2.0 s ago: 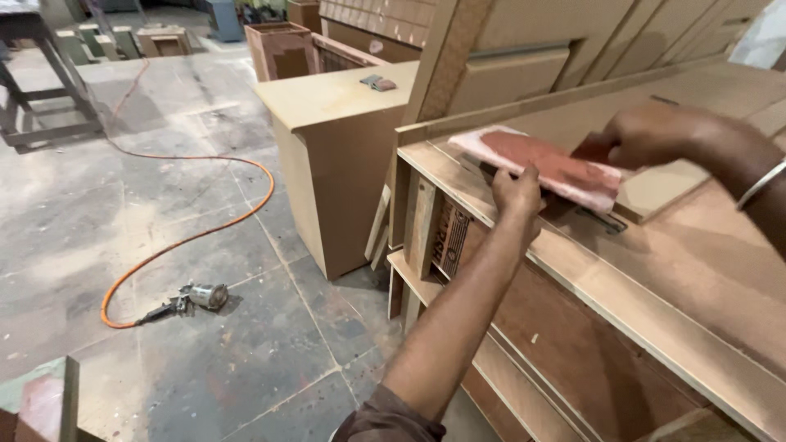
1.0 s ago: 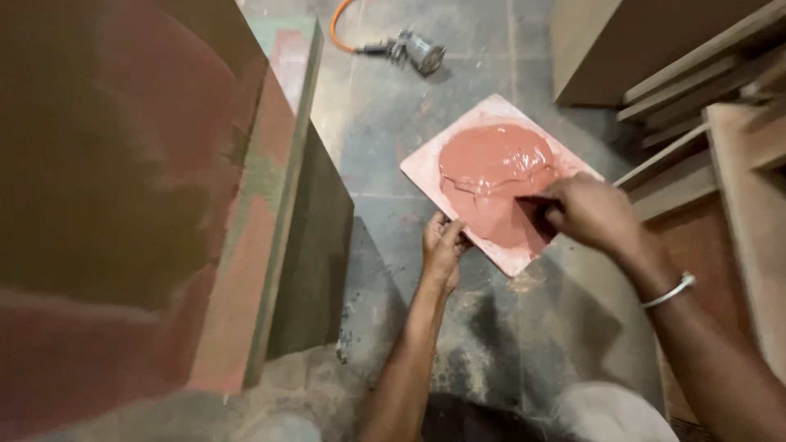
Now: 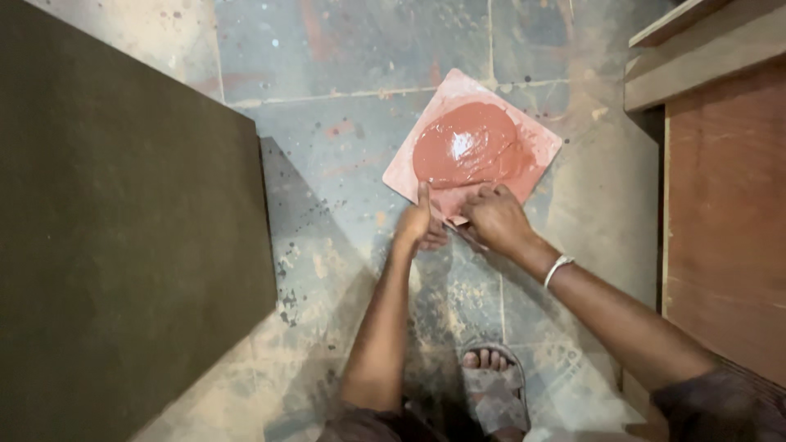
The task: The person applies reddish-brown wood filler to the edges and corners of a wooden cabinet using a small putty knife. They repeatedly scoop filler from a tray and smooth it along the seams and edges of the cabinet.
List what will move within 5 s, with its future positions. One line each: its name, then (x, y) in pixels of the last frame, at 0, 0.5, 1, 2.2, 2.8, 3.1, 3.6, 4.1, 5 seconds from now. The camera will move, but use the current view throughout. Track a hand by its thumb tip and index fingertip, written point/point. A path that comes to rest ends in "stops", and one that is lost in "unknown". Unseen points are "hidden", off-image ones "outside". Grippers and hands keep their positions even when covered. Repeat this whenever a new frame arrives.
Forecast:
square pink filler tray: (473, 157) (449, 169) stops
small flat putty knife: (459, 219) (472, 213) (373, 92) outside outside outside outside outside outside
left hand: (422, 185)/(441, 223) (360, 240)/(357, 229) (320, 238)/(307, 210) (227, 302)/(234, 270) (205, 292)/(221, 262) (210, 295)/(225, 262) (218, 289)/(235, 259) (224, 296)/(240, 265) (233, 299)/(248, 269)
right hand: (469, 220)/(463, 205) (481, 230)/(478, 215) (402, 101)/(389, 85) outside outside outside outside outside outside

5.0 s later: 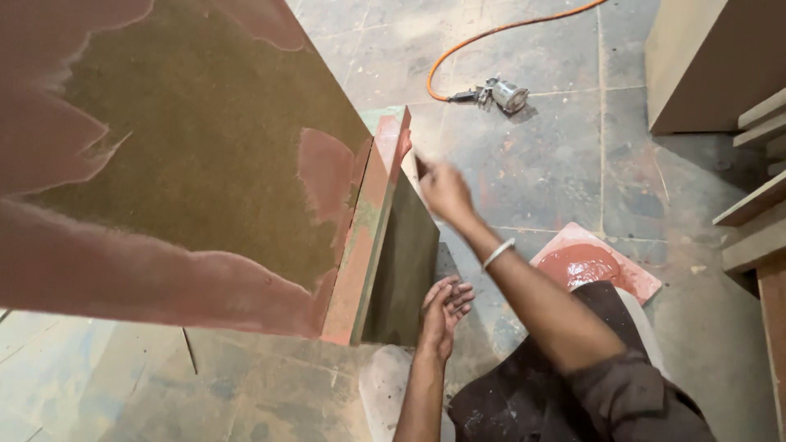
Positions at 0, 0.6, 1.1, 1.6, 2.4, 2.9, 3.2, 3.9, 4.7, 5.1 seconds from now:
small flat putty knife: (418, 162) (395, 226) (386, 250) (377, 257) (392, 229) (374, 300) (354, 332) (344, 349) (376, 280) (385, 282)
left hand: (447, 286)/(455, 279) (403, 280)/(429, 267) (399, 283)/(427, 267) (409, 279)/(428, 267) (410, 287)/(433, 271) (404, 292)/(427, 277) (405, 299)/(427, 282) (398, 297)/(421, 278) (414, 295)/(432, 277) (405, 299)/(426, 283)
right hand: (425, 176)/(418, 165) (410, 224)/(401, 214) (397, 247)/(402, 245) (391, 262)/(381, 243) (401, 243)/(393, 220) (386, 337)/(380, 304) (361, 344)/(364, 320) (361, 370)/(349, 337) (388, 319)/(382, 288) (396, 296)/(381, 274)

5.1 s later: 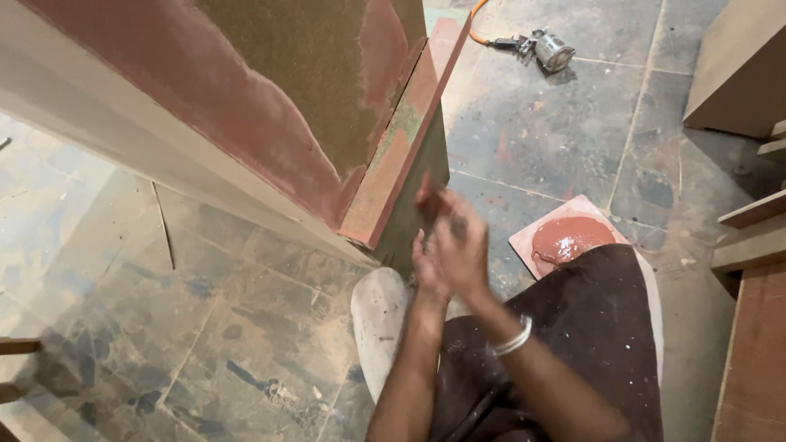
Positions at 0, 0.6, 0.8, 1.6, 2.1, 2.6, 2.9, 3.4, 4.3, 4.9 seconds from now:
small flat putty knife: (430, 200) (436, 133) (431, 153) (468, 59) (489, 41) (429, 175) (393, 251) (594, 206) (558, 292) (555, 272)
left hand: (422, 234)/(446, 222) (422, 235)/(448, 228) (422, 236)/(448, 225) (426, 232)/(455, 221) (426, 232)/(454, 221) (431, 230)/(456, 223) (444, 232)/(470, 222) (477, 255)/(501, 251) (503, 273)/(521, 278) (502, 279)/(520, 286)
right hand: (439, 216)/(428, 191) (443, 154)/(438, 133) (438, 164)/(428, 144) (465, 85)/(462, 89) (492, 53)/(483, 35) (441, 195)/(426, 164) (409, 280)/(399, 242) (606, 223)/(588, 209) (567, 305)/(566, 289) (555, 278)/(562, 275)

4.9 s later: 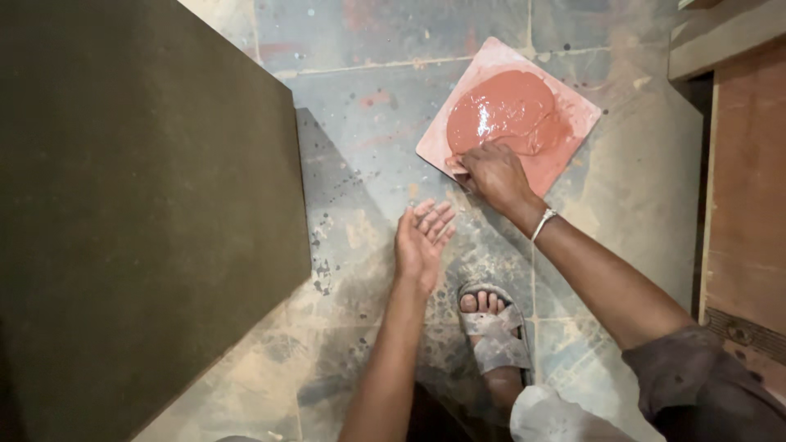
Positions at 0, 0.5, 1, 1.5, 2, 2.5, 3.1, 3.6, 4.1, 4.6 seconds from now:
small flat putty knife: (459, 169) (488, 181) (454, 161) (497, 145) (422, 170) (316, 237) (334, 235) (342, 204) (343, 206) (320, 239)
left hand: (405, 208)/(429, 200) (405, 212)/(429, 204) (409, 214)/(433, 206) (398, 226)/(419, 219) (386, 223)/(409, 211) (377, 226)/(397, 208) (377, 230)/(391, 214) (365, 236)/(382, 209) (361, 248)/(380, 212) (365, 237)/(385, 211)
right hand: (462, 177)/(469, 170) (495, 181)/(496, 176) (462, 170)/(469, 164) (503, 159)/(499, 150) (444, 179)/(448, 187) (315, 276)/(309, 236) (337, 241)/(331, 249) (342, 219)/(343, 215) (344, 203)/(340, 209) (340, 238)/(323, 232)

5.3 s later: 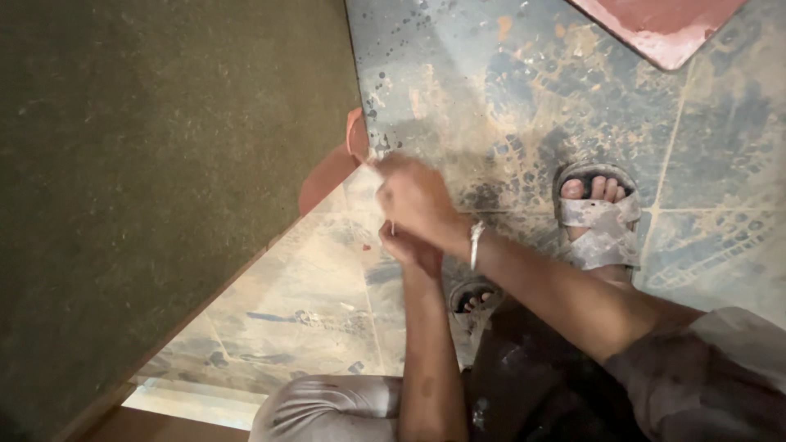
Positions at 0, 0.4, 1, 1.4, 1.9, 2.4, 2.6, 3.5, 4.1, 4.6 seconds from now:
small flat putty knife: (362, 147) (359, 130) (340, 157) (364, 146) (389, 170) (357, 172) (366, 184) (342, 146) (344, 163) (340, 188)
left hand: (386, 219)/(400, 192) (386, 213)/(405, 186) (387, 200)/(404, 182) (383, 207)/(408, 177) (392, 200)/(409, 173) (388, 207)/(412, 178) (387, 205)/(412, 176) (392, 208)/(421, 179) (401, 203)/(427, 183) (407, 195)/(427, 176)
right hand: (392, 183)/(372, 160) (388, 143)/(367, 118) (348, 200)/(338, 172) (364, 148)/(362, 155) (389, 157)/(384, 164) (360, 169)/(361, 171) (367, 185)/(359, 183) (351, 152)/(340, 141) (351, 171)/(341, 157) (343, 204)/(323, 180)

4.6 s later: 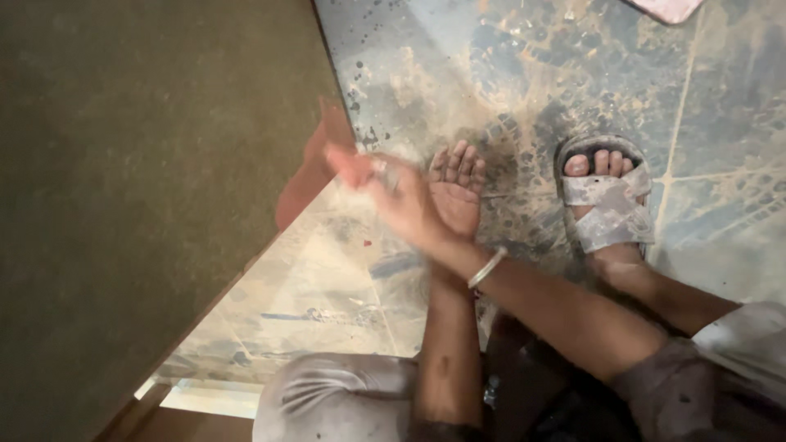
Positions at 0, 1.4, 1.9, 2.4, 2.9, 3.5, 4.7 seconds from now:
small flat putty knife: (355, 168) (319, 208) (366, 151) (361, 161) (354, 241) (401, 131) (325, 192)
left hand: (425, 171)/(445, 151) (391, 186)/(415, 158) (384, 198)/(415, 165) (382, 191)/(410, 166) (396, 193)/(429, 172) (406, 200)/(434, 179) (354, 202)/(391, 162)
right hand: (358, 185)/(337, 161) (332, 246)/(315, 199) (363, 157)/(357, 158) (357, 199)/(352, 162) (370, 238)/(360, 228) (409, 121)/(410, 138) (339, 200)/(320, 159)

